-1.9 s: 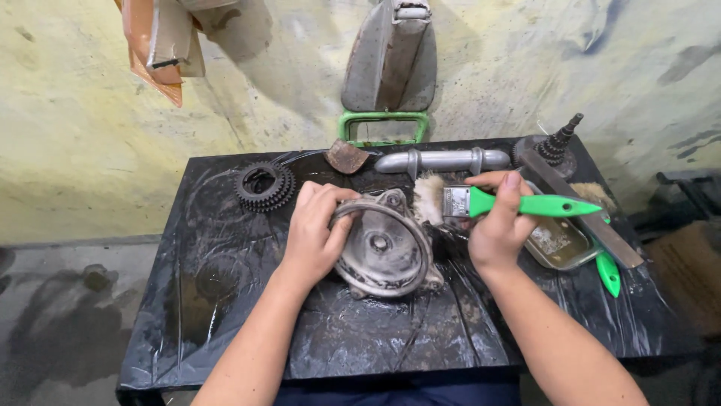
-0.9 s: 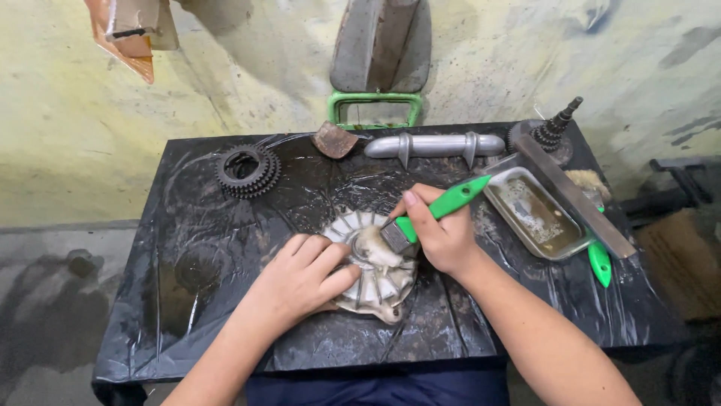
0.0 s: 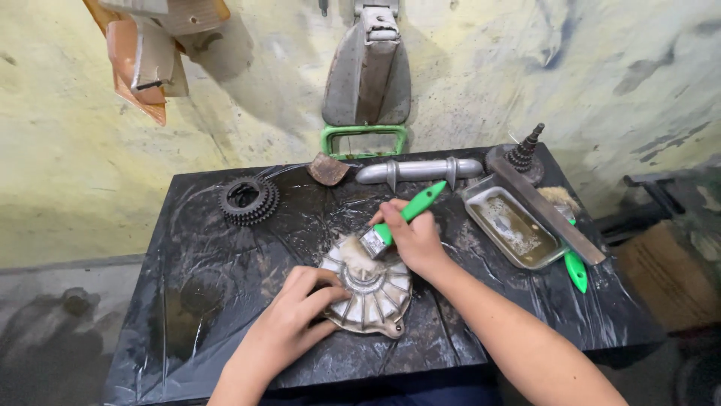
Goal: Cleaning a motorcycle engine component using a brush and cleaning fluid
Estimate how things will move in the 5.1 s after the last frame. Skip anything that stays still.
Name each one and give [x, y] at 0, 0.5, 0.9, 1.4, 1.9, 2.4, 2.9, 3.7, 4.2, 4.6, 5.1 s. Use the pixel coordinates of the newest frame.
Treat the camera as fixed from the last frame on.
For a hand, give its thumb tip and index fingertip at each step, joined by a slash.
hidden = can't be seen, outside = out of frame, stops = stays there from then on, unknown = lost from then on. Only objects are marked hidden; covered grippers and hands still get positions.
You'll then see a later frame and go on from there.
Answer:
green-handled paintbrush: [393, 226] [401, 220] [399, 227] [398, 238] [398, 233] [408, 227] [398, 238] [406, 230] [400, 234] [393, 239] [398, 235]
left hand: [340, 319]/[345, 296] [353, 214]/[358, 211] [369, 212]/[381, 222] [368, 214]/[382, 221] [365, 210]/[380, 223] [365, 213]/[377, 223] [365, 210]/[382, 223] [365, 212]/[381, 222] [366, 212]/[383, 222] [370, 212]/[383, 222] [364, 210]/[381, 222]
right hand: [382, 205]/[374, 227] [388, 197]/[381, 218] [389, 204]/[379, 223] [382, 218]/[374, 241] [387, 209]/[377, 229] [399, 202]/[392, 220] [386, 216]/[380, 237] [393, 209]/[390, 232] [389, 210]/[393, 237] [378, 216]/[372, 238] [384, 213]/[381, 237]

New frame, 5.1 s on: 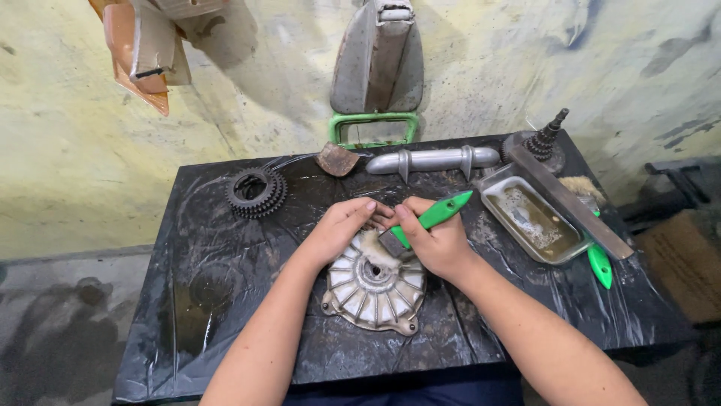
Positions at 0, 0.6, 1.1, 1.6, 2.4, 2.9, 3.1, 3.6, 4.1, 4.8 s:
green-handled paintbrush: [412, 229] [406, 236] [407, 238] [409, 234] [410, 232] [408, 240] [408, 239] [398, 245] [404, 239] [403, 246]
right hand: [398, 205]/[395, 230] [388, 213]/[392, 239] [390, 215]/[395, 244] [393, 214]/[399, 238] [397, 210]/[407, 238] [389, 221]/[406, 247] [391, 216]/[388, 242] [373, 232]/[380, 246] [382, 221]/[385, 240] [380, 230]/[391, 252]

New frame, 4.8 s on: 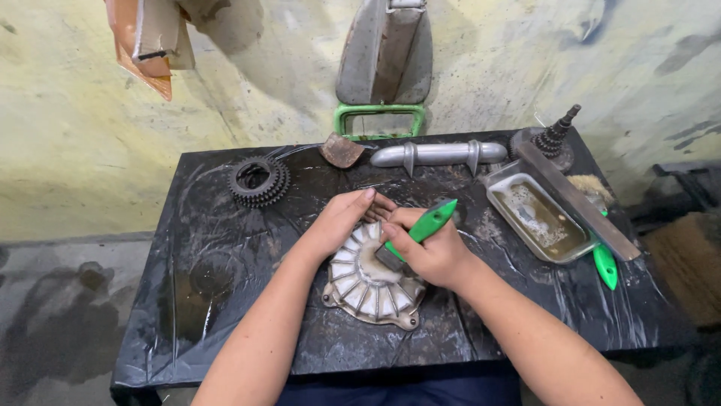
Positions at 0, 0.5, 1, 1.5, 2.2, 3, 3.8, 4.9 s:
green-handled paintbrush: [408, 240] [420, 216] [418, 211] [415, 213] [409, 198] [395, 205] [405, 199] [402, 195]
left hand: [376, 189]/[396, 206] [378, 189]/[397, 206] [367, 185]/[391, 203] [368, 184]/[394, 190] [387, 217]/[392, 203] [380, 221]/[389, 204] [359, 187]/[386, 189] [352, 179]/[390, 192]
right hand: [385, 224]/[395, 246] [412, 192]/[410, 211] [399, 188]/[401, 204] [392, 197]/[398, 211] [391, 198]/[396, 187] [389, 203]/[383, 197] [396, 196]/[389, 192] [395, 191]/[389, 185]

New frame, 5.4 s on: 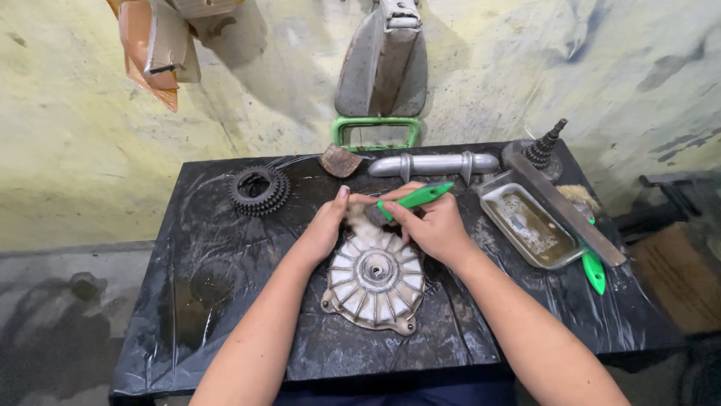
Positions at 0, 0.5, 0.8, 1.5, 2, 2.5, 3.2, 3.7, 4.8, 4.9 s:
green-handled paintbrush: [398, 206] [394, 215] [394, 210] [390, 213] [387, 225] [381, 228] [385, 228] [384, 236] stops
left hand: [348, 189]/[382, 201] [348, 189]/[384, 202] [351, 189]/[385, 201] [343, 187]/[380, 200] [318, 177]/[372, 192] [318, 178]/[370, 192] [321, 179]/[372, 194] [324, 181]/[372, 194] [330, 184]/[375, 196] [330, 182]/[376, 195]
right hand: [390, 205]/[383, 200] [385, 213]/[380, 211] [388, 208]/[382, 205] [378, 218]/[374, 206] [372, 229]/[367, 224] [368, 232]/[363, 228] [371, 232]/[368, 228] [370, 240]/[365, 243] [364, 239]/[368, 228] [361, 242]/[362, 232]

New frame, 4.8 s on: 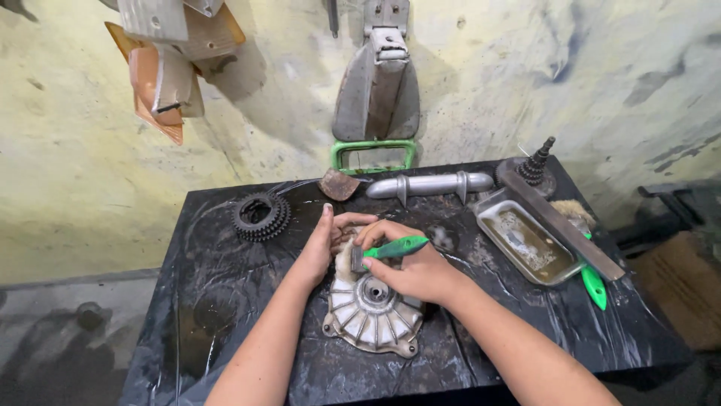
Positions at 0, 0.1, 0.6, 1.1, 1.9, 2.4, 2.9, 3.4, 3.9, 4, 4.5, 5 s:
green-handled paintbrush: [380, 253] [377, 254] [371, 259] [371, 257] [370, 259] [370, 258] [372, 261] [380, 259] [380, 265] stops
right hand: [362, 260]/[365, 249] [359, 263]/[360, 253] [351, 270]/[349, 256] [352, 263]/[353, 255] [353, 263]/[354, 257] [351, 263]/[354, 258] [353, 264]/[355, 257] [363, 257]/[367, 258] [367, 262]/[369, 267] stops

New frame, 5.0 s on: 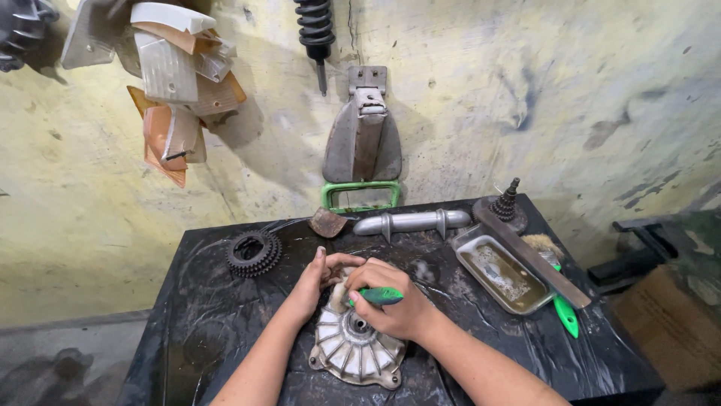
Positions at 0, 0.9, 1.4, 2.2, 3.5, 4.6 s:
green-handled paintbrush: [364, 297] [361, 274] [362, 283] [360, 280] [387, 257] [385, 273]
right hand: [351, 293]/[353, 295] [347, 276]/[349, 275] [348, 282]/[349, 283] [345, 280]/[345, 280] [375, 249]/[380, 260] [369, 264]/[376, 281]

